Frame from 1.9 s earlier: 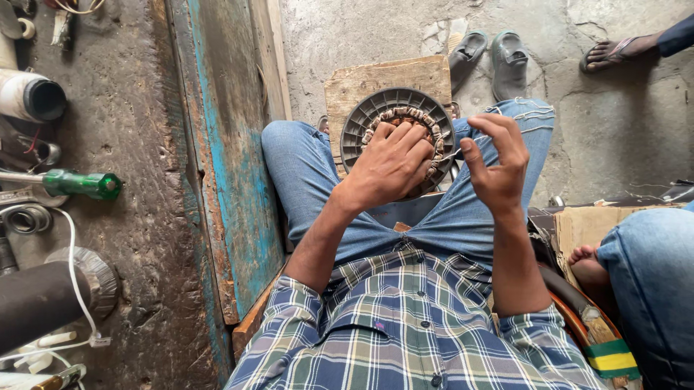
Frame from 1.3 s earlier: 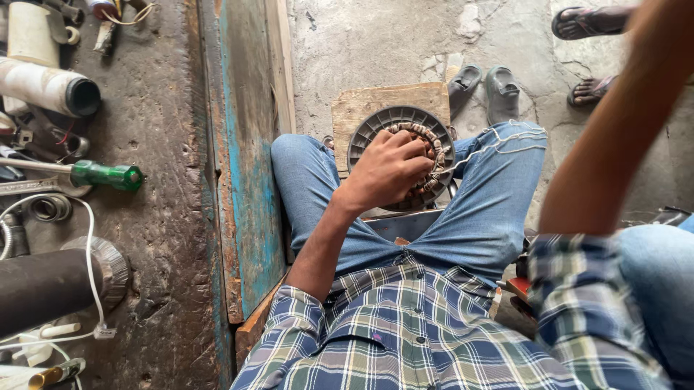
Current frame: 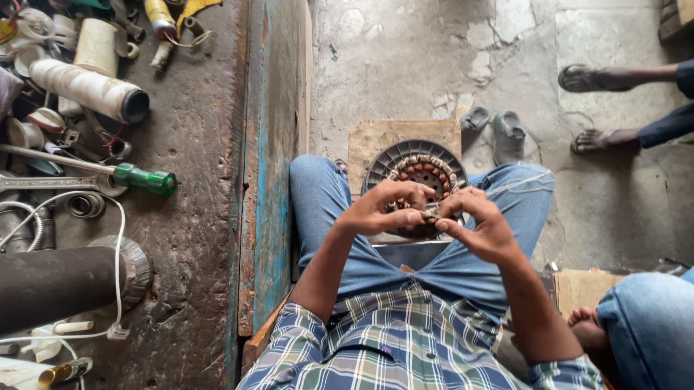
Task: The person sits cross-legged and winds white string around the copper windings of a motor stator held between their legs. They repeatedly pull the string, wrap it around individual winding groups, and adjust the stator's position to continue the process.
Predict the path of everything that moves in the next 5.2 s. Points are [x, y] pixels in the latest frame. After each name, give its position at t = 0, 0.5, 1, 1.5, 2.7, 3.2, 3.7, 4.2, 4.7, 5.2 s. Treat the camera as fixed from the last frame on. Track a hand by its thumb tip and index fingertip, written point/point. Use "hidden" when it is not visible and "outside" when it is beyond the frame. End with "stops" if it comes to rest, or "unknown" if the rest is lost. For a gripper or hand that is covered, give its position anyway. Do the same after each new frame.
white string: [504, 187] [515, 183] [500, 190] [526, 188] [520, 201] [524, 199] [471, 203] [516, 200] stops
left hand: [419, 219]/[418, 216] [367, 184]/[369, 183] [420, 190]/[422, 189] [412, 185]/[412, 183] [437, 206]/[439, 204] [418, 188]/[418, 188] [432, 204]/[439, 197] [433, 211]/[434, 200] [433, 203]/[433, 192] [437, 214]/[436, 204]
right hand: [442, 224]/[449, 218] [683, 168]/[686, 139] [556, 152]/[604, 96] [663, 109]/[656, 93] [582, 145]/[598, 117] [663, 134]/[658, 138] [471, 190]/[478, 180] [448, 216]/[461, 198] [438, 214]/[440, 206] [441, 214]/[445, 206]

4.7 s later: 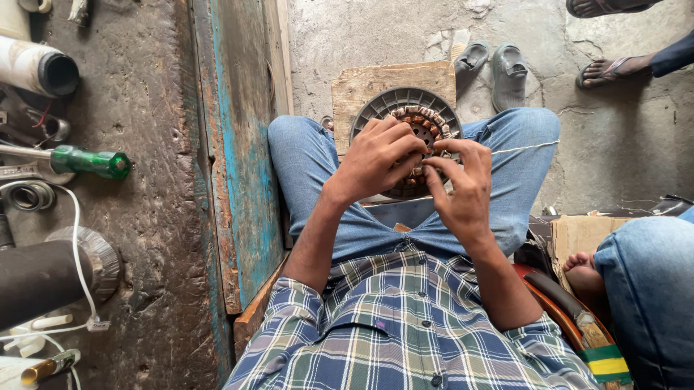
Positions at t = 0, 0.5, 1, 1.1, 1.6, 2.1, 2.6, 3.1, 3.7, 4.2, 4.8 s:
white string: [510, 149] [506, 152] [496, 151] [497, 154] [441, 172] [487, 151] [467, 151] [498, 150] [515, 135] [510, 150] [510, 132]
left hand: [421, 160]/[422, 147] [427, 171]/[425, 161] [403, 173]/[385, 173] [398, 175]/[376, 175] [400, 179]/[389, 177] [338, 127]/[333, 143] [414, 160]/[406, 162] [327, 217]/[332, 213] [406, 171]/[404, 170] [410, 168]/[410, 167] [398, 157]/[399, 157]
right hand: [428, 171]/[429, 162] [430, 171]/[435, 162] [412, 185]/[426, 167] [411, 190]/[423, 180] [447, 192]/[443, 183] [691, 82]/outside [521, 142]/[505, 149] outside [450, 168]/[442, 158] [601, 92]/[624, 73] [656, 84]/[656, 75]

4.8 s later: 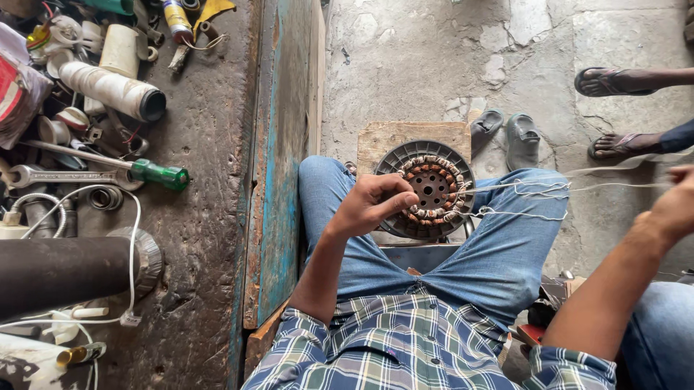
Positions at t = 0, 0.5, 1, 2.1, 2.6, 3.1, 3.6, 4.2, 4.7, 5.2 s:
white string: [520, 188] [513, 215] [529, 202] [541, 197] [532, 196] [535, 201] [541, 197] [474, 189] [527, 200] [493, 191]
left hand: [415, 200]/[416, 201] [435, 210]/[434, 201] [437, 220]/[436, 212] [412, 164]/[403, 144] [401, 181]/[388, 171] [451, 202]/[451, 192] [448, 203]/[436, 205] [427, 200]/[427, 198] [445, 216]/[444, 208] [375, 170]/[370, 175]
right hand: [657, 158]/[657, 150] [532, 175]/[554, 162] [441, 231]/[455, 210] [450, 215]/[451, 207] [456, 196]/[459, 196] [456, 198]/[457, 196] [447, 202]/[452, 190] [504, 178]/[509, 166] [443, 236]/[440, 205] [616, 189]/[595, 192]

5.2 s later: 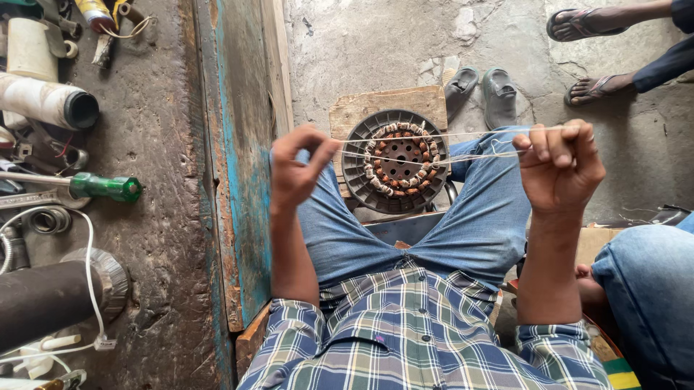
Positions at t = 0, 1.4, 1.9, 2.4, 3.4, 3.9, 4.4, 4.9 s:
white string: [466, 155] [506, 164] [451, 177] [503, 162] [454, 168] [517, 162] [514, 159] [508, 158]
left hand: [345, 147]/[341, 153] [309, 224]/[319, 219] [406, 190]/[403, 186] [380, 188]/[377, 187] [414, 185]/[410, 182] [382, 164]/[380, 166] [404, 173]/[398, 166] [407, 167]/[400, 163]

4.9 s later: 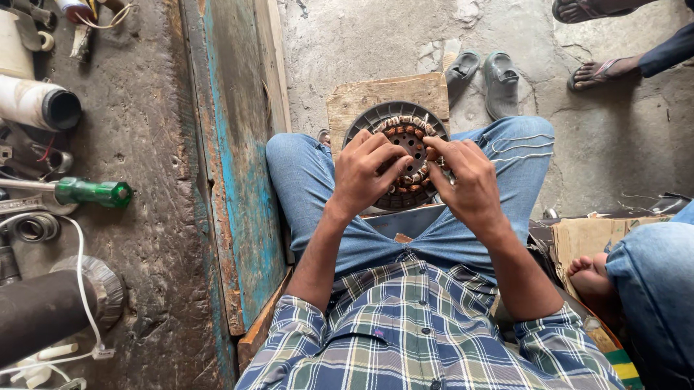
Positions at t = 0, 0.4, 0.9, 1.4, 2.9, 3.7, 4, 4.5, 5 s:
white string: [514, 149] [512, 151] [515, 151] [517, 153] [491, 151] [497, 153] [489, 154] [445, 157] [484, 143]
left hand: [409, 160]/[401, 155] [416, 165]/[411, 155] [420, 166]/[415, 156] [419, 156]/[409, 160] [278, 98]/[292, 102] [355, 127]/[355, 122] [318, 126]/[317, 120] [395, 149]/[393, 139] [278, 199]/[297, 194]
right hand: [429, 164]/[427, 136] [432, 163]/[444, 138] [428, 166]/[437, 153] [425, 168]/[425, 156] [675, 105]/[676, 96] [671, 84]/[654, 87] [610, 79]/[622, 77] [490, 141]/[483, 142] [605, 99]/[602, 105]

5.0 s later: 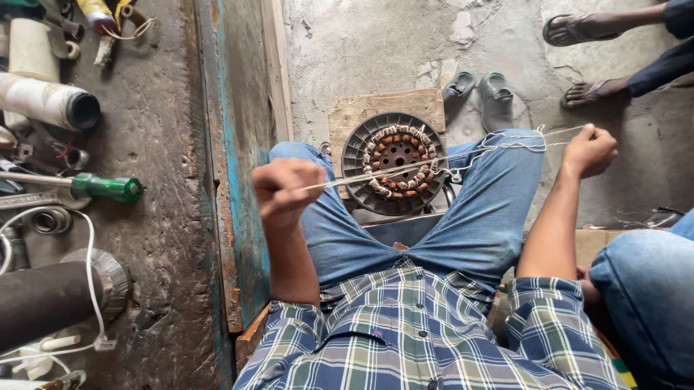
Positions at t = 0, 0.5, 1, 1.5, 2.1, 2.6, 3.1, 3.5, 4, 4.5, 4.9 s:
white string: [477, 152] [470, 157] [497, 139] [493, 129] [493, 129] [493, 129] [493, 129] [495, 128] [492, 131] [489, 132] [434, 148]
left hand: [281, 202]/[300, 198] [409, 157]/[426, 138] [376, 114]/[365, 95] [355, 144]/[361, 131] [342, 178]/[343, 160] [345, 174]/[343, 157] [373, 158]/[373, 154] [382, 162]/[376, 148] [420, 174]/[418, 168] [400, 183]/[391, 188] [335, 169]/[343, 180]
right hand: [596, 116]/[594, 122] [515, 129]/[510, 133] [448, 174]/[455, 163] [432, 186]/[439, 162] [425, 168]/[425, 144] [429, 163]/[418, 131] [423, 178]/[430, 147] [426, 166]/[433, 144] [430, 179]/[440, 162] [420, 175]/[422, 164] [503, 134]/[511, 132]

